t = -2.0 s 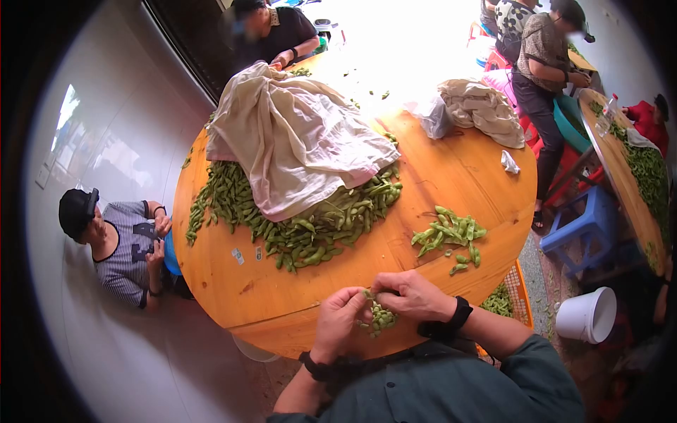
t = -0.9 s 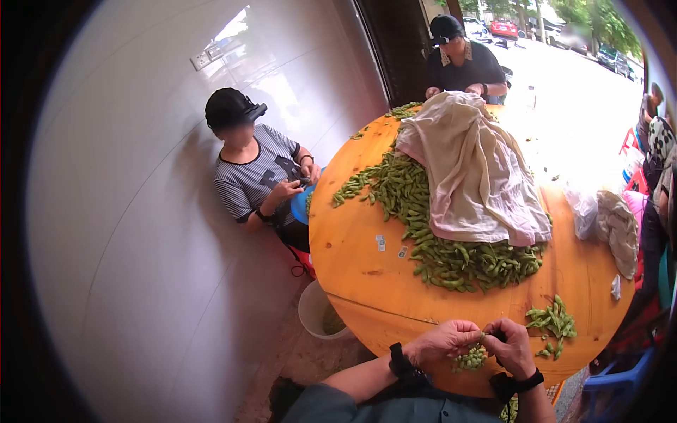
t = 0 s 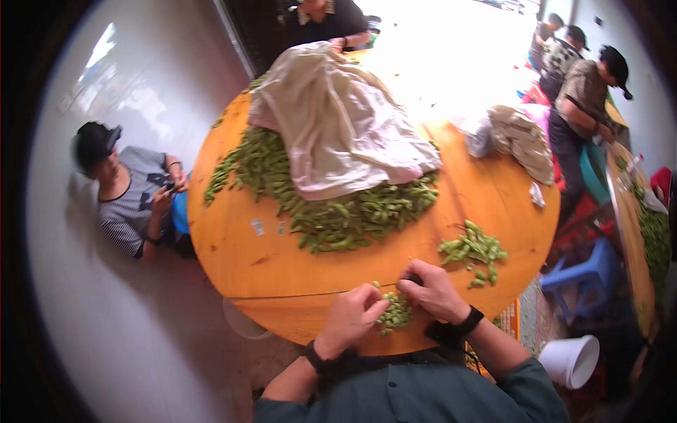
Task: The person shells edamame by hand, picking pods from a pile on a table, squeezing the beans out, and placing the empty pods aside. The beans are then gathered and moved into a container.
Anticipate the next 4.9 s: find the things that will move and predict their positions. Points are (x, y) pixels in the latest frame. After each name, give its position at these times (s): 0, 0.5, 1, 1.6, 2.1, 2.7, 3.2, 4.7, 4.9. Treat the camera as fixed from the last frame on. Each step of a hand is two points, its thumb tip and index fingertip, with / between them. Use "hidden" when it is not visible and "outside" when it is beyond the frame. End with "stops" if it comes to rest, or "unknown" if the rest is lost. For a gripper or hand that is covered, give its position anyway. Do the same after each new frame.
green edamame pod: (392, 293) (394, 294) (396, 292) (418, 279) hidden hidden hidden hidden hidden
green edamame pod: hidden hidden hidden hidden hidden (373, 262) (396, 286) (394, 283) (391, 288)
small black tool: (414, 279) (416, 285) (416, 287) (437, 275) (425, 278) (410, 282) hidden hidden hidden
left hand: (389, 302)/(381, 302) (395, 300)/(391, 300) (393, 296)/(390, 291) (384, 296)/(382, 293) (342, 256)/(340, 245) (372, 275)/(366, 268) (391, 300)/(388, 291) (393, 291)/(387, 286) (379, 282)/(384, 294)
right hand: (401, 283)/(403, 283) (401, 285)/(402, 288) (401, 288)/(404, 288) (424, 274)/(429, 272) (438, 276)/(433, 265) (408, 284)/(401, 278) (405, 291)/(398, 291) stops

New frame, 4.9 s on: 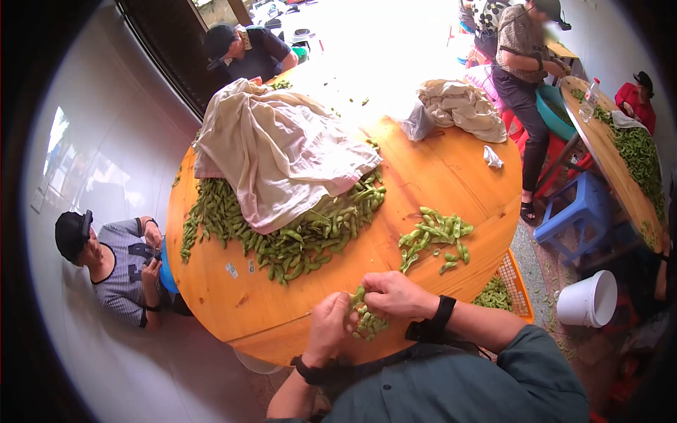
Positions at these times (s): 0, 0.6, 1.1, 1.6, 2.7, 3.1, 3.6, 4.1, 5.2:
left hand: (344, 294)/(354, 304) (346, 287)/(356, 295) (357, 293)/(355, 293) (345, 289)/(350, 289) (357, 298)/(359, 293) (358, 298)/(358, 294) (354, 303)/(351, 300) (355, 300)/(349, 294) (347, 293)/(352, 295)
right hand: (368, 295)/(366, 296) (359, 292)/(362, 294) (362, 287)/(366, 295) (359, 298)/(360, 289) (362, 290)/(366, 282) (363, 293)/(366, 289) (364, 296)/(360, 295) (371, 300)/(372, 291) (365, 303)/(367, 293)

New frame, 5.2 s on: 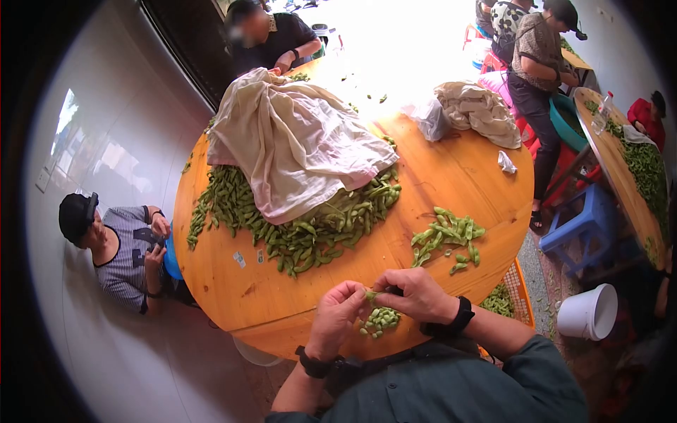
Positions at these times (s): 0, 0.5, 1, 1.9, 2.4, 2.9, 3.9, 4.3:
left hand: (359, 288)/(364, 290) (361, 291)/(364, 288) (362, 289)/(366, 295) (366, 293)/(374, 293) (356, 282)/(367, 283) (353, 282)/(360, 281) (370, 288)/(372, 291) (374, 296)/(371, 291)
right hand: (377, 299)/(379, 289) (376, 296)/(376, 290) (374, 300)/(372, 294) (376, 298)/(375, 295) (383, 290)/(384, 284) (414, 260)/(418, 245) (379, 298)/(387, 295) (434, 243)/(440, 241)

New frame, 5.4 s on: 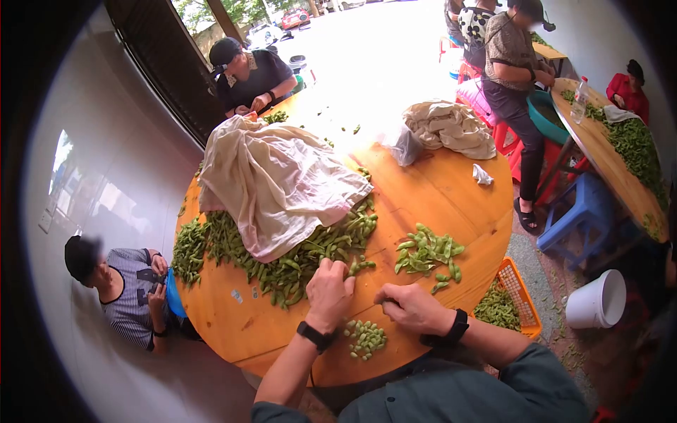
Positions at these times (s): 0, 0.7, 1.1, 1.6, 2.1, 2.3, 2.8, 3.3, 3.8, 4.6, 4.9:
small black tool: (387, 301) hidden hidden hidden hidden hidden hidden (368, 305) (366, 307) (381, 298) (380, 299)
left hand: (351, 275)/(342, 272) (362, 319)/(355, 317) (358, 325)/(351, 326) (355, 328)/(352, 325) (343, 320)/(352, 322) (342, 316)/(352, 322) (345, 313)/(354, 319) (355, 313)/(353, 315) (352, 314)/(353, 311) (346, 319)/(350, 312) (361, 312)/(359, 302)
right hand: (386, 301)/(379, 296) (367, 315)/(363, 315) (362, 317)/(360, 315) (362, 318)/(363, 318) (358, 321)/(358, 326) (358, 319)/(360, 325) (359, 311)/(360, 304) (360, 311)/(364, 309) (360, 313)/(363, 315) (373, 298)/(377, 298) (431, 253)/(429, 244)

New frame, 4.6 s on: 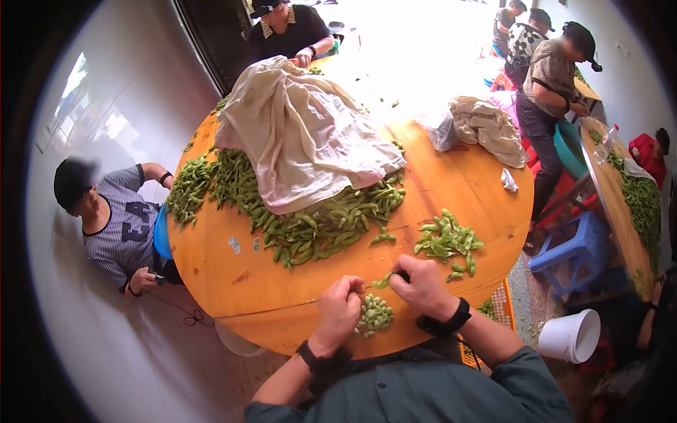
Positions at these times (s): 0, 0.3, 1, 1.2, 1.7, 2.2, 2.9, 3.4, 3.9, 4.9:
green edamame pod: (384, 238) (384, 238) (380, 272) (378, 282) (376, 283) (376, 285) (367, 290) (364, 291) (364, 289) hidden
small black tool: (402, 275) (400, 276) (395, 277) (392, 284) (390, 284) (388, 285) hidden hidden hidden hidden
left hand: (357, 291)/(362, 285) (378, 286)/(377, 275) (378, 274)/(380, 274) (376, 285)/(376, 285) (373, 288)/(371, 287) (379, 293)/(374, 291) (368, 299)/(364, 291) (356, 288)/(366, 291) (354, 282)/(363, 284) (369, 293)/(379, 285)
right hand: (394, 274)/(397, 275) (457, 241)/(456, 231) (396, 280)/(387, 277) (391, 285)/(383, 285) (391, 288)/(381, 287) (385, 285)/(378, 280) (377, 290)/(375, 296) (379, 291)/(376, 296) (377, 291)/(379, 292) (368, 287)/(374, 281)

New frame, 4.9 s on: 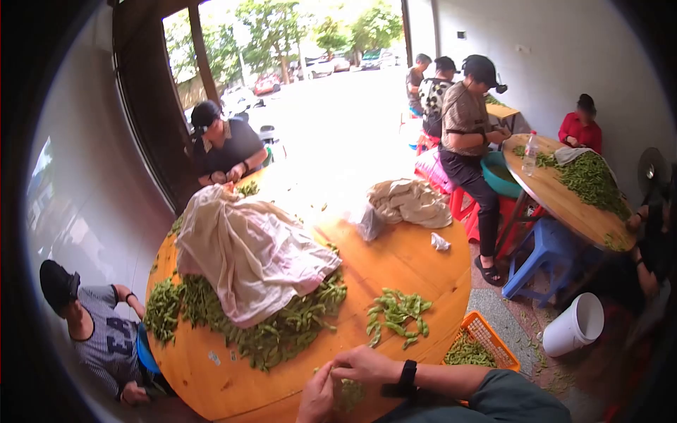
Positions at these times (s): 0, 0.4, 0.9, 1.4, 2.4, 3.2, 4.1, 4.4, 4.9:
blue plastic basin: hidden hidden hidden hidden hidden hidden hidden (382, 419) (399, 414)
left hand: (334, 375)/(342, 367) (328, 374)/(335, 364) (333, 381)/(333, 373) (337, 381)/(332, 373) (337, 379)/(334, 376) (314, 375)/(314, 370) (371, 402)/(343, 373) (378, 396)/(361, 374) (385, 419)/(385, 410)
right hand: (333, 371)/(338, 365) (328, 371)/(336, 368) (329, 373)/(335, 366) (334, 372)/(333, 366) (335, 375)/(339, 369) (348, 371)/(356, 367) (418, 409)/(421, 406) (410, 386)/(405, 380) (412, 396)/(419, 383)

